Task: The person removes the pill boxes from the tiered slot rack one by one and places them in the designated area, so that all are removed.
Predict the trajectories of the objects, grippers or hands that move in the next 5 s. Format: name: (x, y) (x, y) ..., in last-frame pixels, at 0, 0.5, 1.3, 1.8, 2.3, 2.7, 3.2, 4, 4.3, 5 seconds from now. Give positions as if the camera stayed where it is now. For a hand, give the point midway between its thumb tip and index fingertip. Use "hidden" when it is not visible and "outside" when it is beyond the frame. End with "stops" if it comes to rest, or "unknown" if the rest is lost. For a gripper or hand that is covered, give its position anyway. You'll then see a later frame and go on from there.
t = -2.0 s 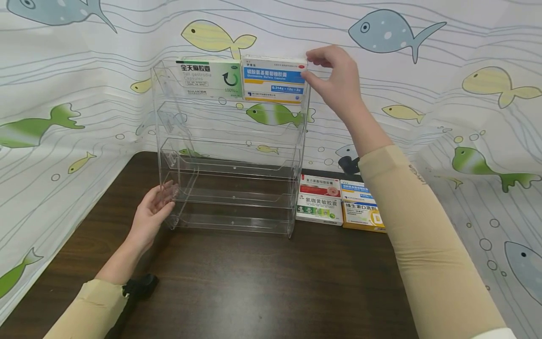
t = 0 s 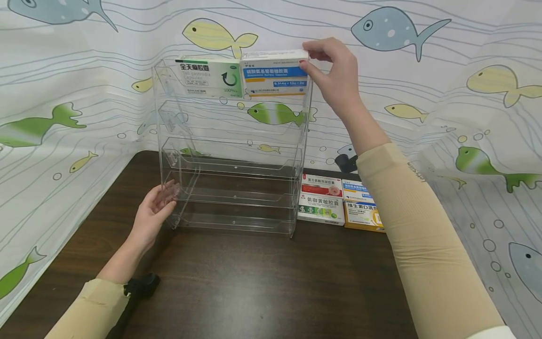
blue and white pill box with yellow stripe: (274, 74) (275, 68) (271, 60) (284, 80) (308, 118) (319, 145) (322, 172) (331, 205) (330, 217) (328, 233)
right hand: (299, 51) (299, 44) (297, 30) (313, 55) (340, 100) (350, 131) (351, 162) (355, 194) (353, 205) (348, 219)

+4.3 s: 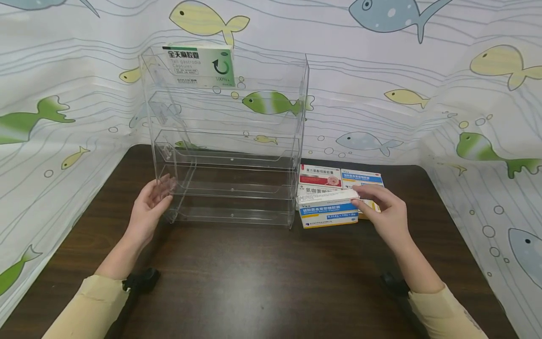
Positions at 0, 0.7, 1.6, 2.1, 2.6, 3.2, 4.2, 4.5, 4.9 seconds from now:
blue and white pill box with yellow stripe: (329, 209) (327, 225) (322, 232) (321, 231) (321, 231) stops
right hand: (352, 196) (347, 210) (342, 223) (341, 223) (333, 233) (327, 240) (326, 234) (322, 222) (309, 190)

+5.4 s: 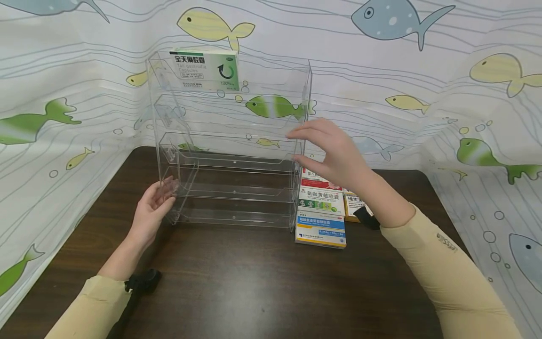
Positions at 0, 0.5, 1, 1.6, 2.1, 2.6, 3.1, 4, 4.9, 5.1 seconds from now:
green and white pill box with arrow logo: (206, 71) (206, 71) (206, 71) (206, 71) (206, 71) (203, 71) (203, 71) (210, 68) (231, 99) (247, 115)
right hand: (286, 147) (261, 108) (240, 81) (237, 65) (233, 60) (229, 62) (229, 64) (234, 57) (267, 90) (284, 109)

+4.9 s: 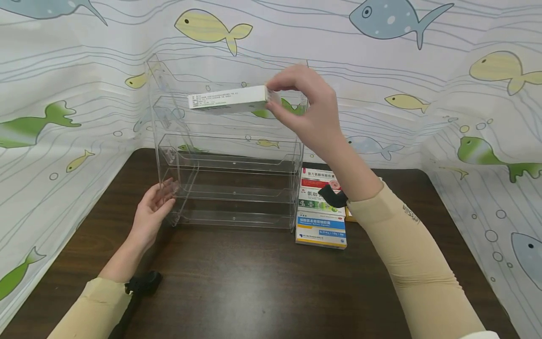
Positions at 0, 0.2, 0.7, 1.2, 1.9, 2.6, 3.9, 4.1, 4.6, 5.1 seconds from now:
green and white pill box with arrow logo: (229, 100) (245, 116) (283, 151) (321, 176) (352, 209) (375, 236) stops
right hand: (264, 90) (282, 109) (317, 150) (355, 173) (383, 210) (404, 233) (402, 235) (401, 236) (399, 238) (395, 244)

